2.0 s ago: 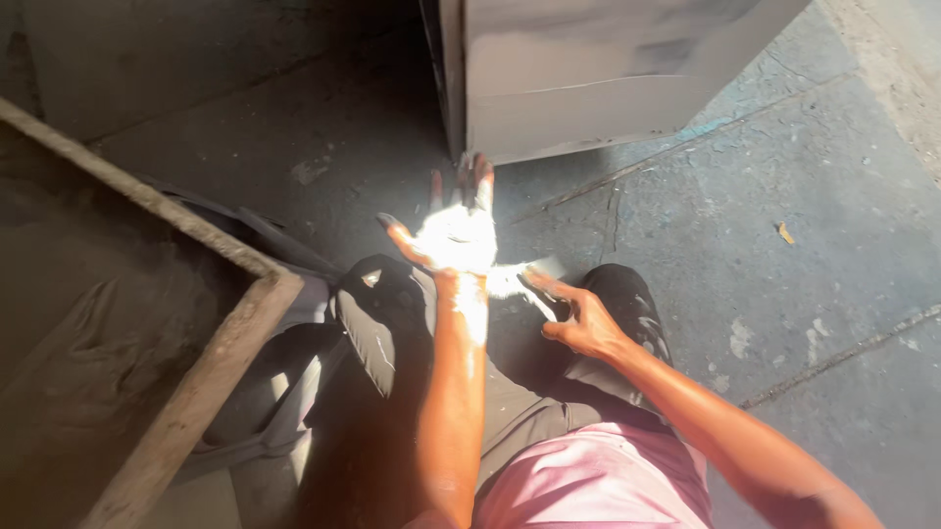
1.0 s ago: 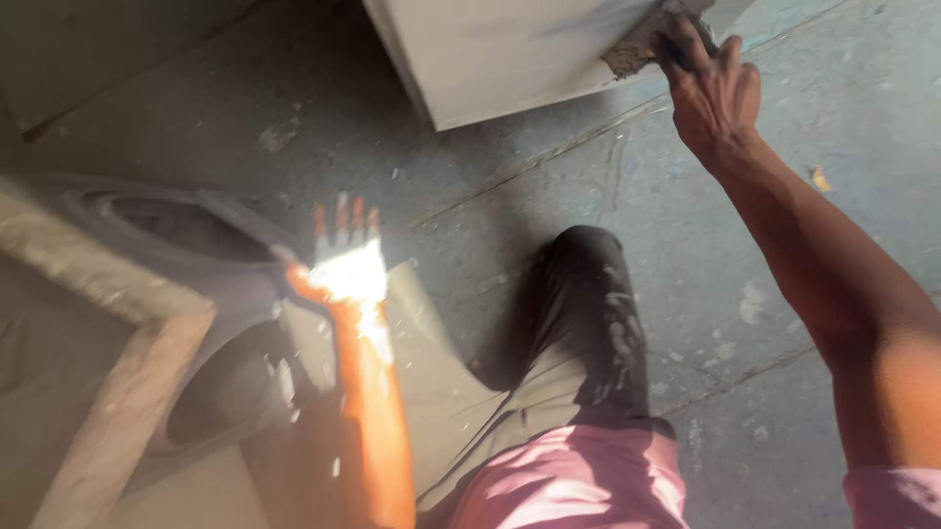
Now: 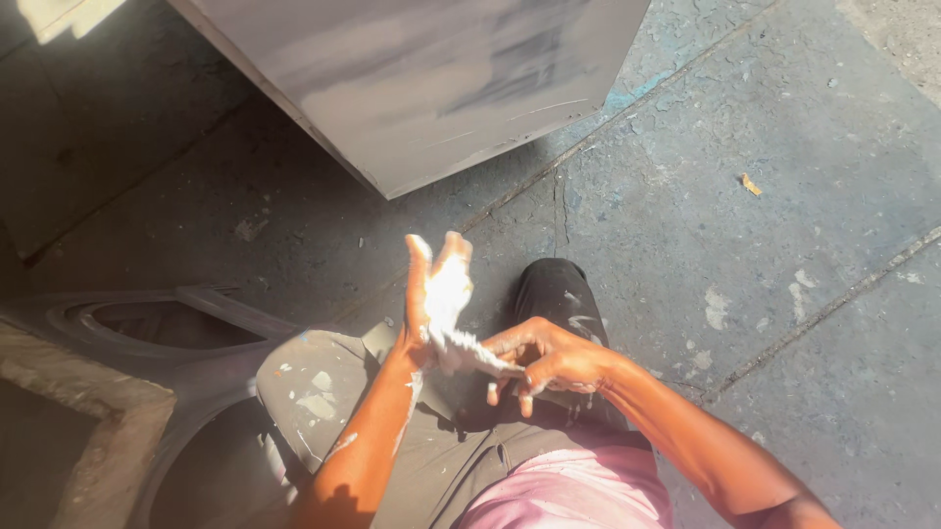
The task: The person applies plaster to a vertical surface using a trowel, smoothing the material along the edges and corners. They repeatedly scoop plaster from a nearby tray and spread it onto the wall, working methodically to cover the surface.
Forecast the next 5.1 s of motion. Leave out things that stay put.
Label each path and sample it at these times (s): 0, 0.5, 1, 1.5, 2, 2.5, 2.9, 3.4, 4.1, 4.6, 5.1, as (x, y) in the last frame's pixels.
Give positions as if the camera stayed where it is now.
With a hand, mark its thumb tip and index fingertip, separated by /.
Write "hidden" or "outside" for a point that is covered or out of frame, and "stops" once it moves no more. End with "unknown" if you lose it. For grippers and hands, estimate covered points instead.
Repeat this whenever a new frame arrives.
plaster-covered wide putty knife: (478, 357) (395, 331) (573, 95) (576, 134) (470, 304) (615, 124) (535, 131) (373, 198) (408, 184) (560, 127) (646, 147)
left hand: (404, 250)/(450, 235) (309, 349)/(298, 245) (248, 320)/(328, 252) (296, 288)/(353, 256) (423, 228)/(462, 259) (314, 237)/(350, 250) (241, 279)/(299, 258) (214, 339)/(263, 292) (249, 253)/(302, 223) (264, 256)/(314, 238) (349, 259)/(377, 248)
right hand: (531, 387)/(472, 356) (441, 391)/(402, 329) (580, 171)/(573, 93) (578, 188)/(574, 127) (501, 330)/(461, 311) (606, 160)/(615, 122) (514, 165)/(553, 121) (345, 225)/(376, 188) (445, 215)/(413, 202) (593, 152)/(559, 142) (638, 185)/(653, 148)

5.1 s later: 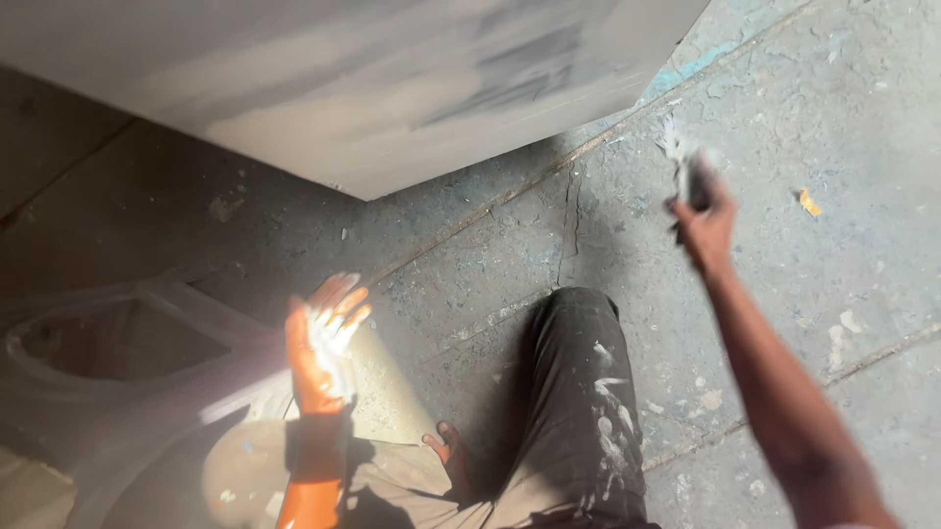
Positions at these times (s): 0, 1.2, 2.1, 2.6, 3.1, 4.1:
plaster-covered wide putty knife: (685, 159) (676, 113) (261, 197) (318, 358) (305, 332) (148, 202)
left hand: (296, 307)/(339, 280) (145, 320)/(238, 245) (118, 371)/(178, 301) (285, 258)/(367, 244) (198, 351)/(226, 235) (133, 326)/(191, 262)
right hand: (667, 206)/(694, 159) (645, 175)/(680, 114) (273, 259)/(288, 208) (364, 398)/(322, 357) (321, 411)/(319, 322) (122, 203)/(53, 95)

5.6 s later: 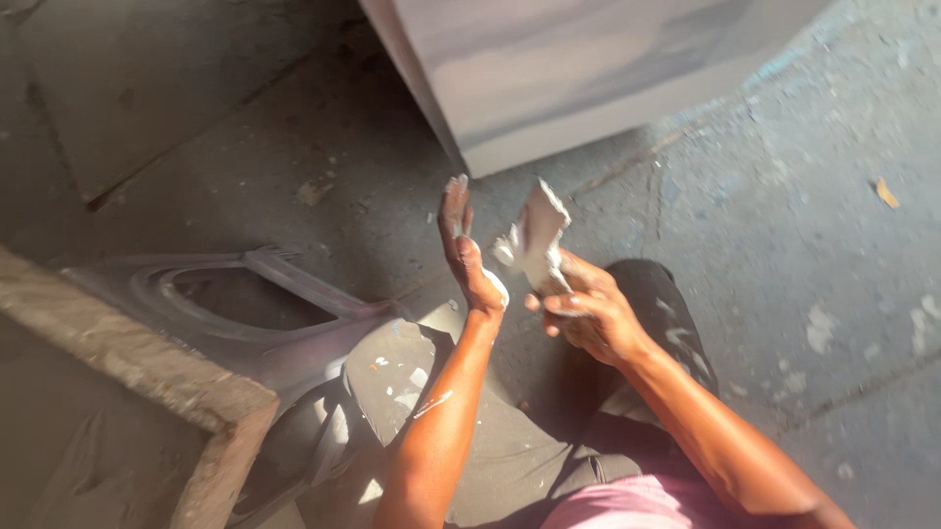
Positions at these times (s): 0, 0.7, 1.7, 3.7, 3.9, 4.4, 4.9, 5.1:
plaster-covered wide putty knife: (537, 244) (713, 162) (474, 188) (864, 101) (786, 140) (495, 196) (555, 259) (537, 290)
left hand: (456, 243)/(449, 184) (355, 255)/(416, 208) (264, 352)/(321, 281) (400, 256)/(440, 214) (398, 256)/(432, 216) (321, 338)/(354, 277) (319, 280)/(378, 211) (432, 256)/(476, 214)
right hand: (554, 310)/(531, 264) (695, 207)/(706, 172) (460, 224)/(479, 189) (858, 79)/(853, 70) (795, 142)/(785, 137) (518, 199)/(496, 191) (582, 297)/(547, 280) (578, 344)/(537, 299)

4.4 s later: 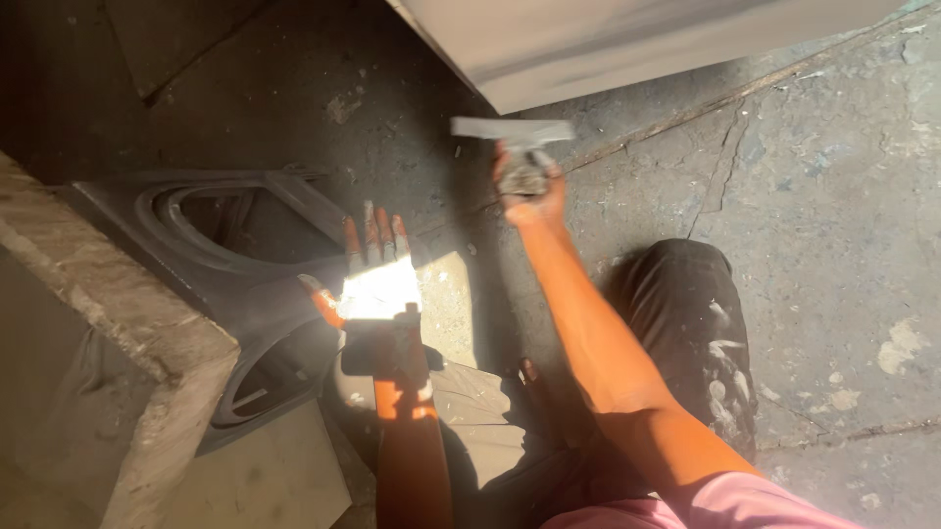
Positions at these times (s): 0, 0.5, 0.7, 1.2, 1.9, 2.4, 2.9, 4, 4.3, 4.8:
plaster-covered wide putty knife: (518, 145) (550, 244) (521, 278) (684, 133) (456, 35) (724, 38) (694, 1) (444, 452) (496, 352) (527, 350)
left hand: (305, 287)/(350, 224) (295, 234)/(356, 165) (397, 231)/(468, 179) (318, 226)/(393, 181) (251, 443)/(333, 364) (224, 418)/(321, 335) (238, 419)/(324, 351) (415, 269)/(479, 224) (341, 403)/(379, 231) (272, 280)/(393, 188)
right hand: (543, 152)/(520, 139) (572, 294)/(540, 264) (553, 348)/(524, 284) (657, 209)/(663, 135) (381, 80)/(472, 37) (662, 121)/(711, 59) (637, 95)/(707, 3) (513, 509)/(468, 436) (528, 489)/(504, 369) (550, 416)/(534, 332)

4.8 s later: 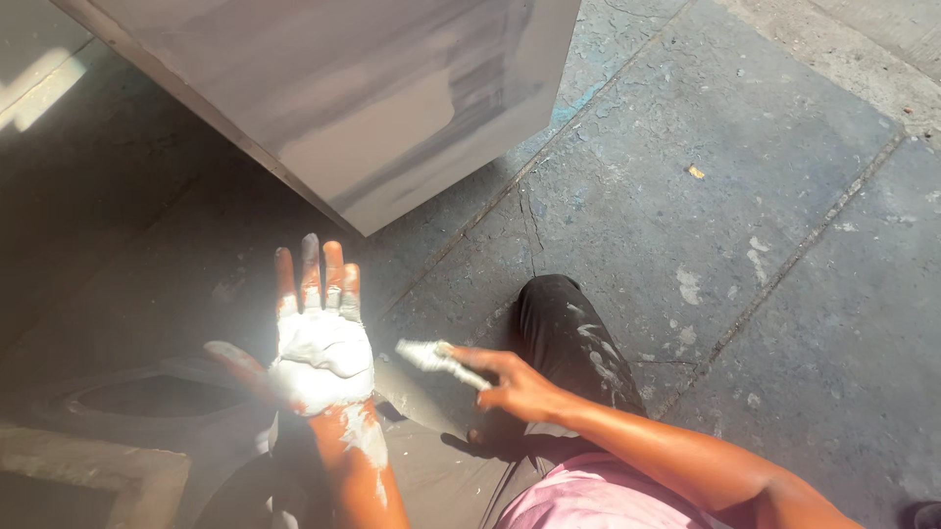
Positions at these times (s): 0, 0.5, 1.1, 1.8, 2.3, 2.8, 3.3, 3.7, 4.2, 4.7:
plaster-covered wide putty knife: (441, 361) (423, 336) (364, 140) (514, 101) (475, 85) (223, 240) (313, 400) (361, 451) (386, 361) (494, 293)
left hand: (214, 349)/(296, 254) (234, 319)/(300, 267) outside/(269, 474) (194, 499)/(268, 419) (203, 523)/(277, 451) outside/(263, 481) (257, 454)/(294, 390) (249, 363)/(296, 319) (289, 393)/(268, 295) (192, 381)/(275, 280)
right hand: (479, 403)/(442, 347) (466, 366)/(428, 326) (334, 189)/(382, 146) (498, 146)/(517, 113) (470, 137)/(487, 88) (255, 294)/(256, 246) (385, 425)/(326, 402) (438, 478)/(383, 453) (440, 427)/(394, 365) (529, 344)/(490, 297)

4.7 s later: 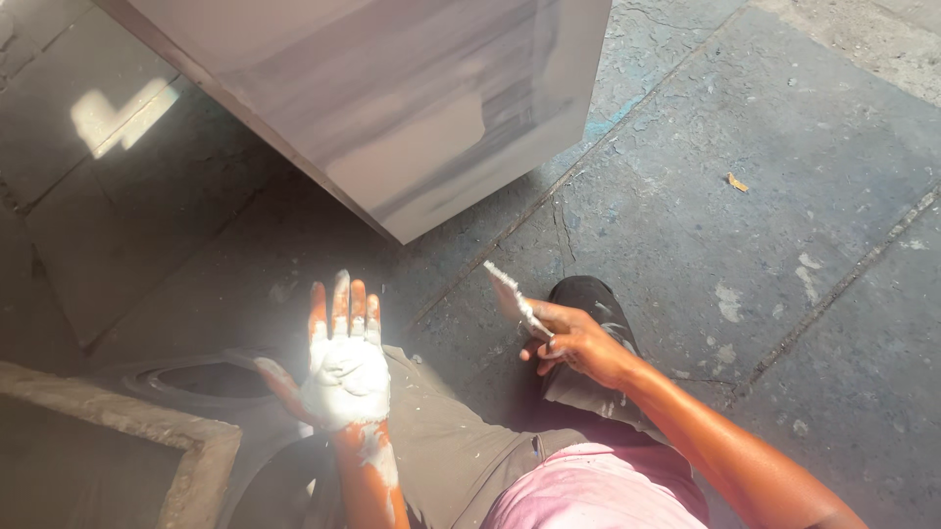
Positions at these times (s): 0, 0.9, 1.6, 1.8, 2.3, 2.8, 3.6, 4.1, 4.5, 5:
plaster-covered wide putty knife: (516, 301) (471, 355) outside (568, 40) (557, 137) (556, 282) (471, 316) (589, 60) outside (574, 135)
left hand: (249, 365)/(320, 283) (398, 285)/(434, 259) (362, 336)/(398, 318) (352, 352)/(380, 345) (373, 341)/(391, 345) (520, 244)/(515, 224) (429, 315)/(404, 224) (325, 300)/(383, 251) (337, 307)/(385, 280) (366, 300)/(399, 275)
right hand: (547, 351)/(513, 305) (514, 391)/(468, 364) (617, 41)/outside (585, 67)/(573, 30) (562, 150)/(557, 127) (589, 317)/(548, 282) (516, 374)/(474, 314) (611, 136)/(588, 61) (598, 56)/outside (582, 179)/(569, 134)

